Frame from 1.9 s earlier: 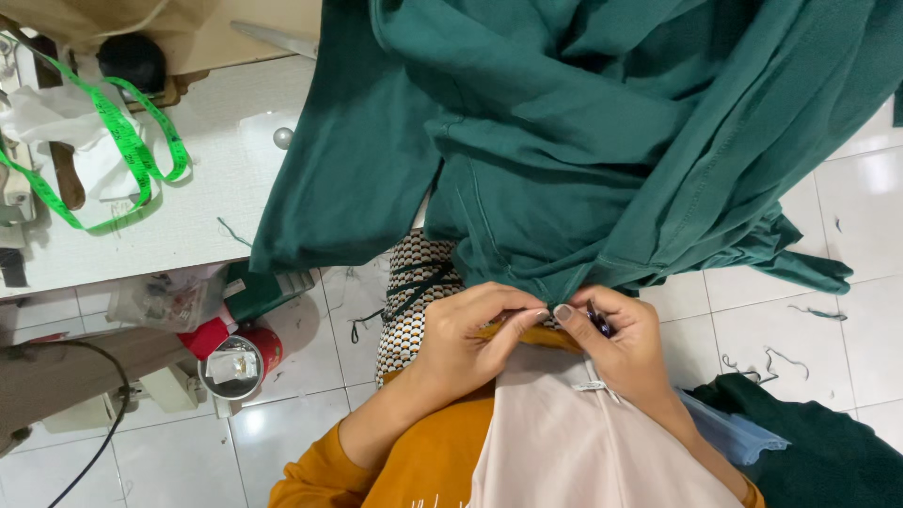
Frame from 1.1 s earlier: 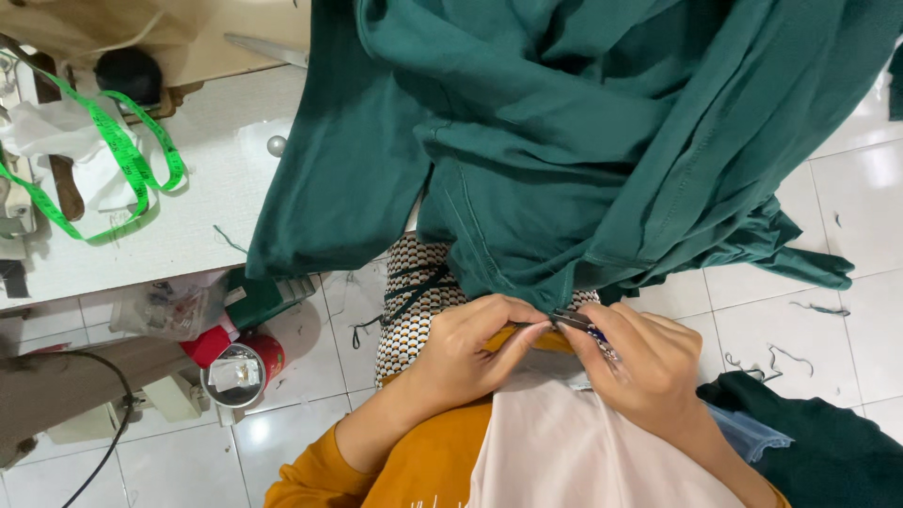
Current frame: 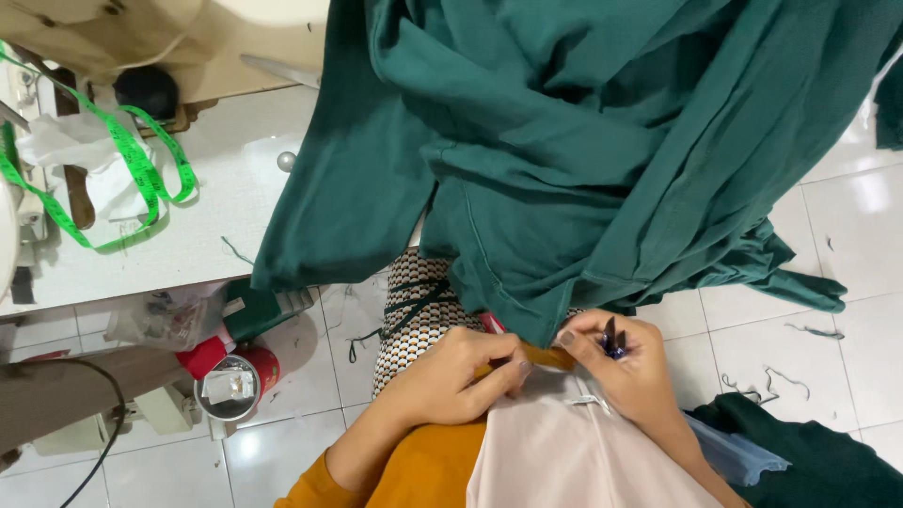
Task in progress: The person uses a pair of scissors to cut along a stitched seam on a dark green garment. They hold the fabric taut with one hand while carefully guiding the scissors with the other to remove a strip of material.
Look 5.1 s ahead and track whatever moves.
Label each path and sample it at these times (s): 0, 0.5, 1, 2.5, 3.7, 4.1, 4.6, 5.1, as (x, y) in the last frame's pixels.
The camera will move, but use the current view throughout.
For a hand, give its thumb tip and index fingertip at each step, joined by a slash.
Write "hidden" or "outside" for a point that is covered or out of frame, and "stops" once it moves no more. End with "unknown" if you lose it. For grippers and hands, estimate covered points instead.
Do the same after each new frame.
dark green garment: (581, 162) (577, 156) (579, 133) (585, 164) (575, 173) (576, 170) (547, 150) (541, 123)
dark blue thread snips: (612, 340) (607, 327) (622, 336) (714, 323) (635, 345) (608, 328) (631, 326) (356, 256)
left hand: (521, 373)/(516, 394) (480, 315)/(482, 298) (472, 312)/(482, 316) (392, 196)/(404, 194) (559, 326)/(561, 326) (566, 336)/(566, 338) (555, 360)/(552, 370) (535, 326)/(541, 313)
right hand: (563, 341)/(566, 354) (535, 310)/(562, 288) (571, 324)/(570, 327) (678, 304)/(659, 327) (588, 329)/(596, 327) (597, 333)/(612, 332) (618, 323)/(620, 320) (375, 280)/(350, 251)

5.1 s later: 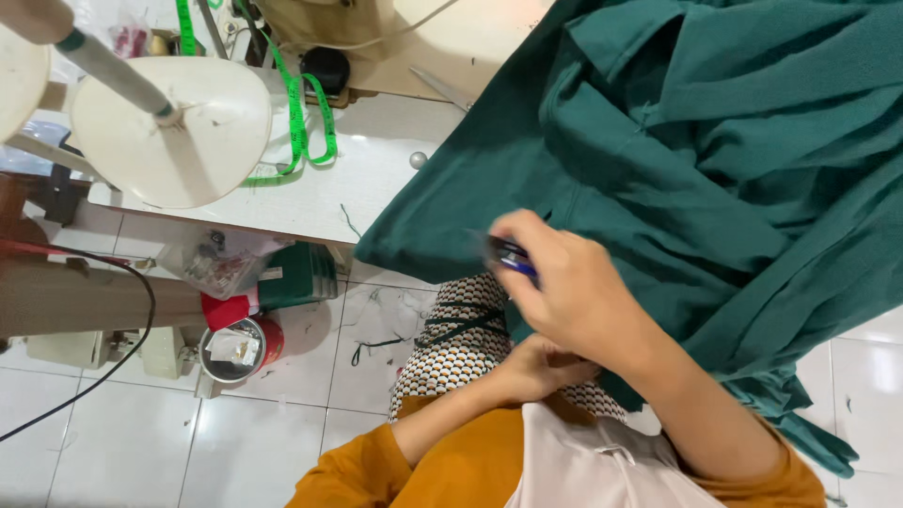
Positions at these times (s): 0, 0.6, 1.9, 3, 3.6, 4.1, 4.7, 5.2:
dark green garment: (663, 205) (674, 187) (702, 225) (680, 223) (677, 226) (659, 234) (676, 232) (676, 248)
dark blue thread snips: (508, 255) (387, 139) (407, 141) stops
scissors with light blue handles: (451, 95) (451, 95) (855, 289) (770, 313) (785, 273) (772, 296) (750, 370) (677, 468)
left hand: (597, 379)/(605, 369) (591, 386)/(597, 373) (608, 320)/(623, 323) (578, 232)/(583, 215) (636, 204)/(638, 210) (479, 300)/(466, 320) (624, 344)/(632, 329) (600, 343)/(599, 351)
right hand: (509, 282)/(500, 250) (383, 162)/(373, 133) (858, 286)/(891, 262) (783, 333)/(764, 350) (754, 324)/(813, 292) (744, 348)/(743, 342) (693, 444)/(707, 414) outside

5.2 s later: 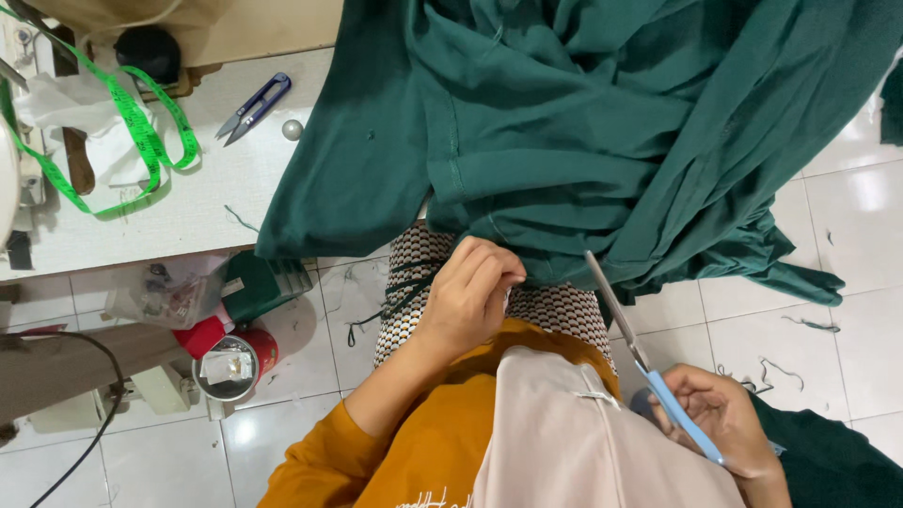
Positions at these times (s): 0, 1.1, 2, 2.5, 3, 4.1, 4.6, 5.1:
dark green garment: (571, 141) (576, 104) (558, 110) (563, 113) (569, 101) (698, 79) (633, 104) (619, 121)
scissors with light blue handles: (642, 363) (567, 276) (516, 273) (515, 284) (564, 284) (826, 229) (807, 234) (787, 246)
left hand: (511, 276)/(516, 283) (451, 179)/(455, 177) (418, 209)/(423, 198) (407, 216)/(415, 211) (422, 269)/(421, 248) outside (603, 161)/(580, 120) (547, 247)/(546, 252)
right hand: (664, 428)/(652, 413) (609, 351)/(584, 336) (570, 340)/(545, 334) (545, 370)/(539, 344) (568, 377)/(573, 349) (705, 262)/(751, 269) (683, 272)/(739, 272) (680, 293)/(711, 294)

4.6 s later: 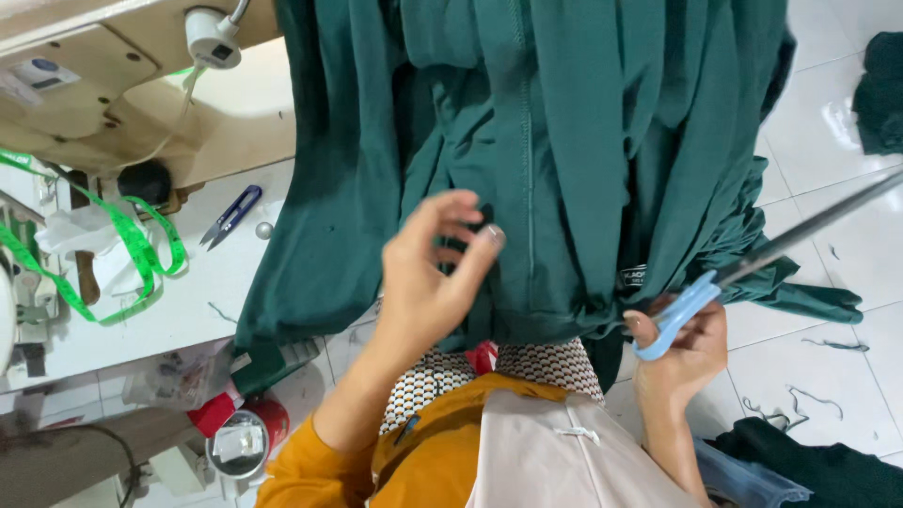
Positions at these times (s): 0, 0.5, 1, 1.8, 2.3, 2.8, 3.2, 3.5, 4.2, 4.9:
dark green garment: (557, 169) (544, 187) (537, 182) (544, 216) (543, 218) (543, 222) (541, 223) (542, 224) (538, 225) (527, 226)
scissors with light blue handles: (731, 274) (722, 284) (703, 289) (585, 388) (596, 402) (605, 403) (603, 405) (600, 406) (595, 409) (599, 424)
left hand: (495, 240)/(473, 207) (485, 310)/(484, 315) (494, 314)/(491, 298) (521, 359)/(527, 342) (522, 361)/(530, 350) (522, 366)/(531, 360) (520, 366)/(531, 361) (526, 375)/(532, 363) (516, 373)/(515, 339) (472, 350)/(482, 348)
right hand: (625, 319)/(680, 313) (632, 337)/(664, 336) (625, 341)/(653, 338) (589, 439)/(609, 416) (592, 435)/(620, 432) (616, 439)/(639, 433) (618, 444)/(639, 436) (602, 444)/(627, 439) (586, 458)/(620, 441) (618, 493)/(627, 480)

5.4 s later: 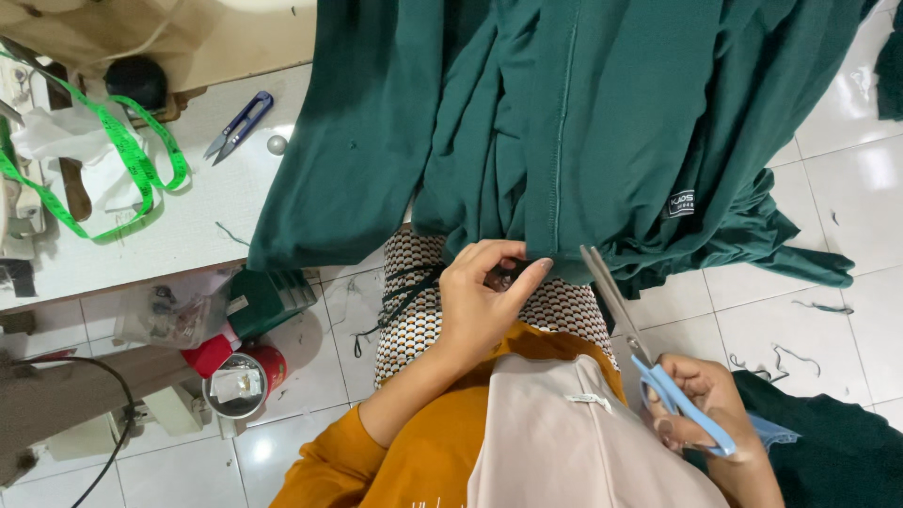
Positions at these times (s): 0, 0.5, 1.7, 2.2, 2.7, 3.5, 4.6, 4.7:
dark green garment: (581, 141) (590, 123) (589, 127) (581, 134) (590, 139) (597, 151) stops
scissors with light blue handles: (639, 351) (649, 335) (665, 326) (626, 338) (607, 337) (605, 357) (593, 352) (589, 349)
left hand: (545, 271)/(530, 263) (569, 268)/(559, 266) (568, 266)/(565, 270) (538, 263)/(540, 254) (544, 277)/(547, 264) (556, 287)/(563, 279) (565, 292)/(579, 282) (562, 286)/(573, 267)
right hand: (652, 431)/(657, 413) (641, 385)/(697, 366) (737, 380)/(725, 385) (610, 388)/(649, 371) (594, 386)/(632, 374) (624, 404)/(630, 396) (607, 406)/(608, 390) (610, 408)/(606, 392)

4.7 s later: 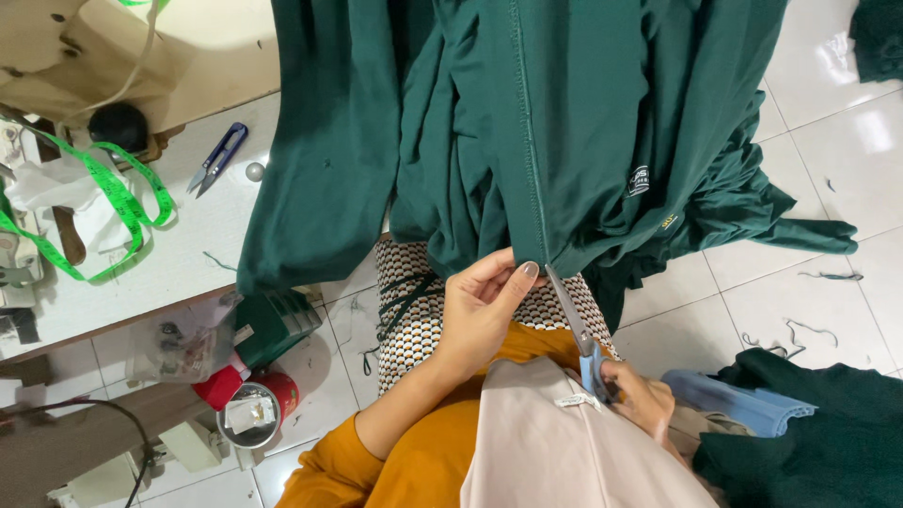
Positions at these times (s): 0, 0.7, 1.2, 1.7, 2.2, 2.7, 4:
scissors with light blue handles: (584, 341) (580, 335) (577, 334) (575, 330) (571, 327) (570, 327) (568, 315)
left hand: (531, 278)/(542, 258) (538, 285)/(549, 267) (539, 283)/(552, 268) (541, 282)/(554, 269) (541, 279)/(550, 282) (540, 279)/(551, 278) (538, 267)/(526, 292)
right hand: (611, 398)/(604, 383) (598, 384)/(598, 377) (597, 393)/(598, 377) (564, 386)/(581, 379) (577, 375)/(588, 371) (579, 377)/(590, 369) (541, 373)/(583, 368)

